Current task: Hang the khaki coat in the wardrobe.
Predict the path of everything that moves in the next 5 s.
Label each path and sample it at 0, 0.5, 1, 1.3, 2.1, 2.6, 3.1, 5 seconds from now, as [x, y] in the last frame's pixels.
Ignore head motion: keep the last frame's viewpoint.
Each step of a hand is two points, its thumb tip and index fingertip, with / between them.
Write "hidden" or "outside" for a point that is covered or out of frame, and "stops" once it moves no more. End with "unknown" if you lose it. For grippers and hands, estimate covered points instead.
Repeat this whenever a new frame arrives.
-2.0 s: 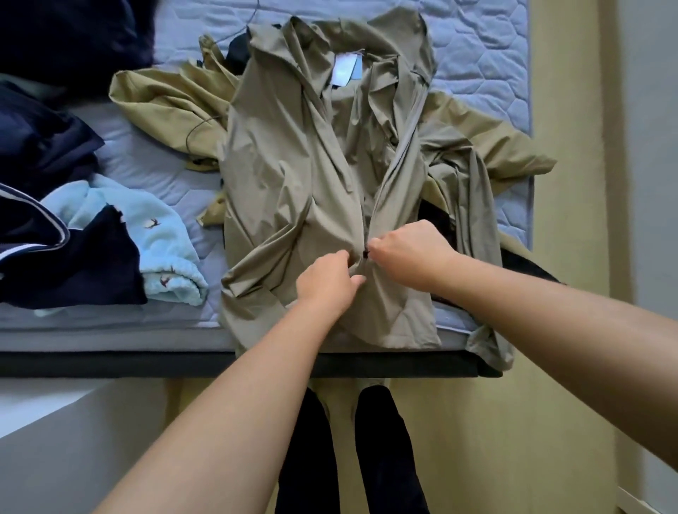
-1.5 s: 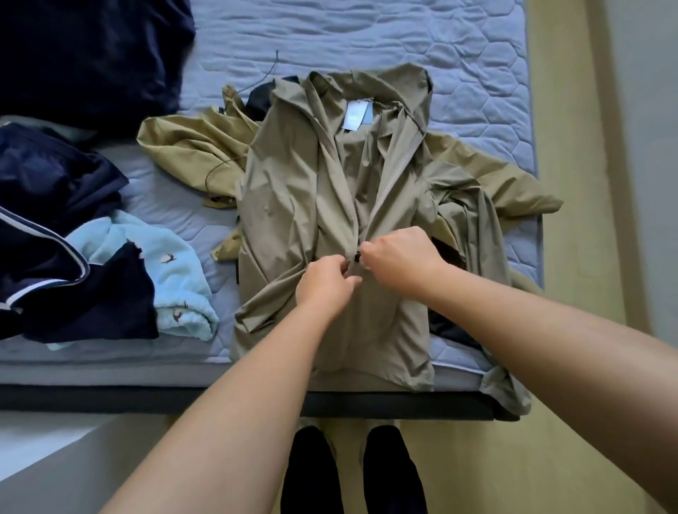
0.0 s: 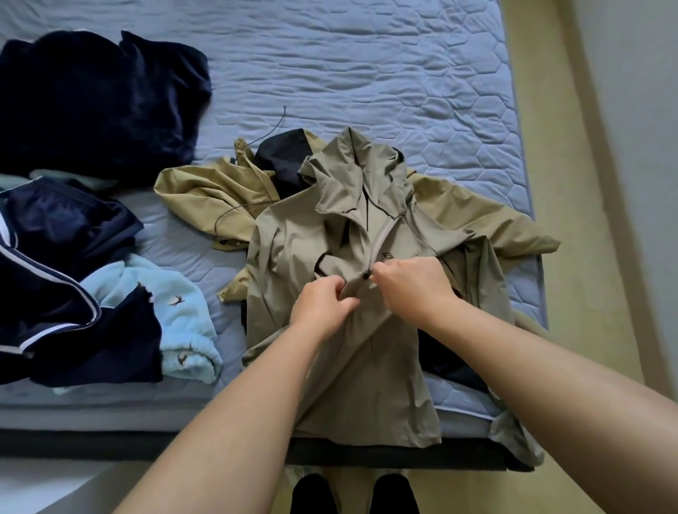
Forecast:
khaki zip-up hooded coat: [358, 291] [363, 299] [374, 306] [372, 311] [347, 311] hidden hidden hidden
left hand: [353, 297]/[340, 303] [352, 304]/[341, 308] [377, 226]/[355, 245] [352, 249]/[351, 239] [261, 213]/[279, 209] unknown
right hand: [382, 276]/[387, 282] [399, 268]/[400, 270] [388, 288]/[404, 288] [380, 290]/[392, 314] [417, 215]/[401, 199] unknown

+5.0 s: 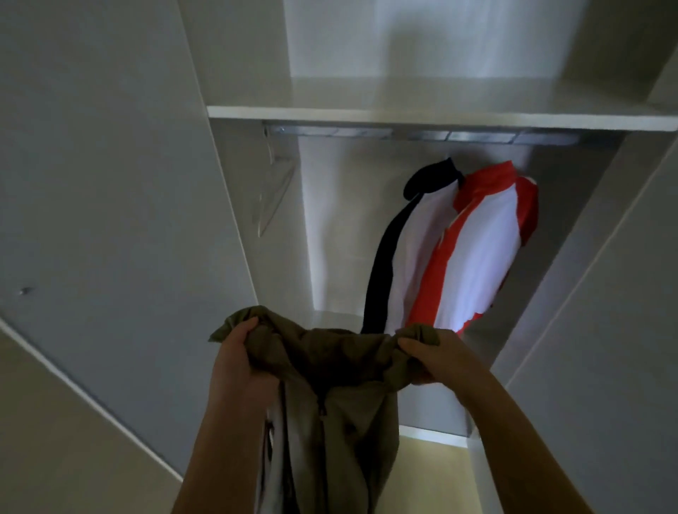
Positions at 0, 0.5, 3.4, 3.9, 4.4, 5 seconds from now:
khaki zip-up hooded coat: [331, 408] [295, 286] hidden [422, 359] [434, 353] [366, 274]
pink wire hanger: [275, 191] [275, 191] [452, 281] [459, 337] [436, 277] [373, 234]
left hand: [259, 316]/[268, 316] [262, 242]/[268, 240] unknown
right hand: [399, 338]/[397, 341] [333, 248]/[338, 247] [456, 308]/[465, 312] [469, 335]/[475, 363] [414, 251]/[421, 272] [384, 219]/[388, 223]

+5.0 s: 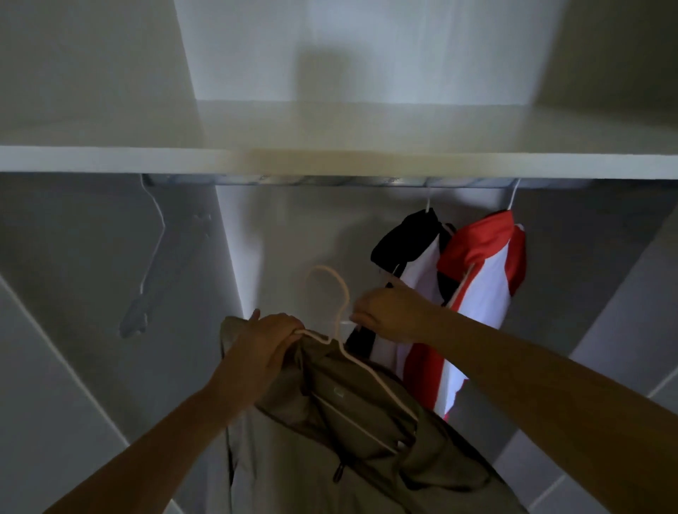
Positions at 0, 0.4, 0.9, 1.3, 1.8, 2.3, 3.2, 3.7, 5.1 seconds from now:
khaki zip-up hooded coat: [339, 445] [334, 363] [354, 327] [357, 337] [352, 340] [361, 352] [352, 348] [356, 341] [354, 327]
pink wire hanger: [344, 366] [341, 282] [341, 240] [344, 245] [344, 245] [344, 245] [344, 245] [344, 245] [346, 224]
navy and white track jacket: [408, 270] [408, 270] [408, 270] [408, 270] [408, 270] [408, 270] [408, 270] [408, 270] [426, 332]
left hand: [286, 331]/[300, 337] [307, 256]/[312, 258] [308, 219]/[311, 230] [309, 243]/[312, 230] [302, 247]/[308, 229] [316, 357]/[310, 342] [336, 363]/[324, 370] [336, 325]/[331, 329] [352, 235]/[350, 241]
right hand: [354, 313]/[357, 313] [353, 298]/[355, 303] [366, 234]/[367, 248] [372, 293]/[361, 286] [346, 339]/[345, 344] [346, 358]/[347, 370] [352, 291]/[345, 306] [362, 303]/[356, 309] [444, 270]/[457, 243]

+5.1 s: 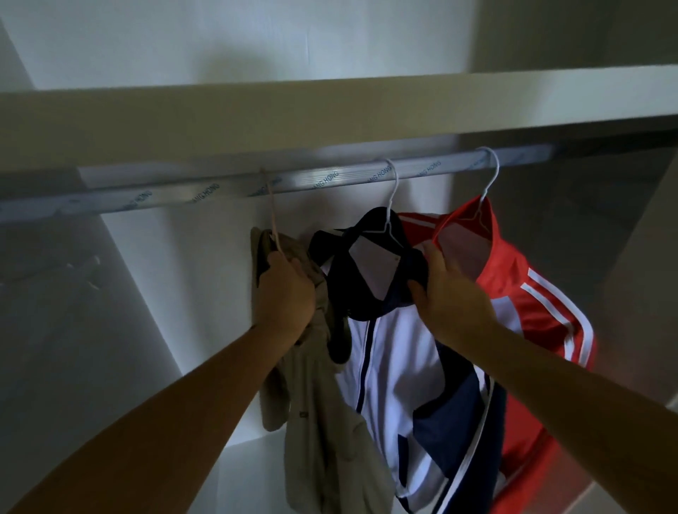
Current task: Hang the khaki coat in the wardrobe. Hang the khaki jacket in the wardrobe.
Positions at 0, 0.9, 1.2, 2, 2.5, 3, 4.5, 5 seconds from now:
khaki zip-up hooded coat: [312, 387] [355, 375] [369, 394] hidden hidden hidden hidden hidden
pink wire hanger: [279, 244] [314, 239] [317, 240] hidden hidden hidden hidden hidden
navy and white track jacket: [408, 371] [422, 364] [422, 364] [422, 364] hidden hidden hidden hidden
red and white track jacket: [519, 339] [505, 353] [508, 365] hidden hidden hidden hidden hidden
left hand: [290, 256]/[290, 265] [326, 257]/[318, 257] [350, 279]/[315, 241] unknown
right hand: [415, 282]/[423, 245] [529, 286]/[526, 278] [513, 293]/[522, 260] unknown

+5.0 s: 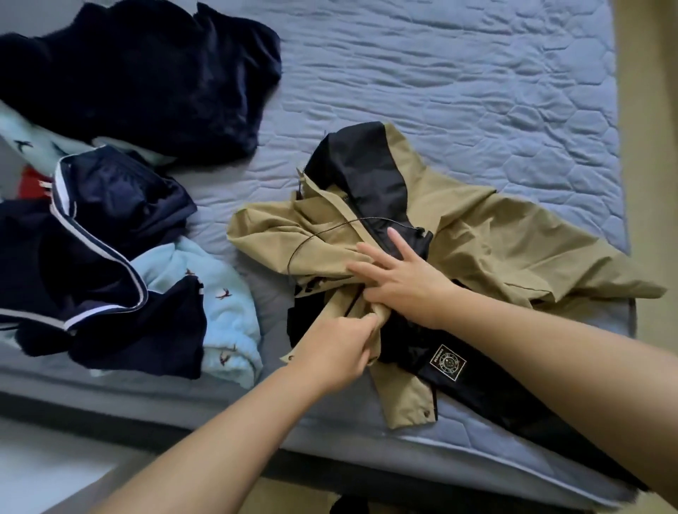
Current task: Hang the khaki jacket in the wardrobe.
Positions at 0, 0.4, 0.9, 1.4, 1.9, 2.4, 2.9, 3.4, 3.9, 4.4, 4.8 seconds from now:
khaki and black jacket: [445, 276] [463, 291] hidden hidden hidden hidden hidden outside hidden hidden hidden
left hand: [370, 341]/[372, 332] [365, 253]/[367, 235] unknown
right hand: [389, 294]/[369, 294] [478, 200]/[488, 202] unknown

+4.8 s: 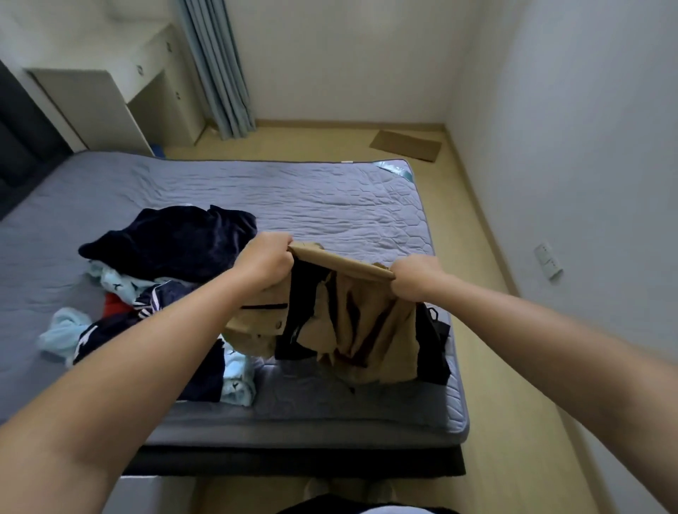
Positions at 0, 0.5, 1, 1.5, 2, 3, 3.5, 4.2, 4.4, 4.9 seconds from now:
khaki and black jacket: [339, 318] [333, 217] [337, 63] [347, 65] [329, 58] [439, 98] [384, 20] [339, 12] [318, 19] [366, 2]
left hand: [277, 253]/[281, 257] [231, 46]/[221, 54] outside outside outside [333, 60]/[353, 62] outside outside outside outside
right hand: [398, 280]/[400, 282] [430, 59]/[439, 61] outside outside outside outside outside outside outside outside

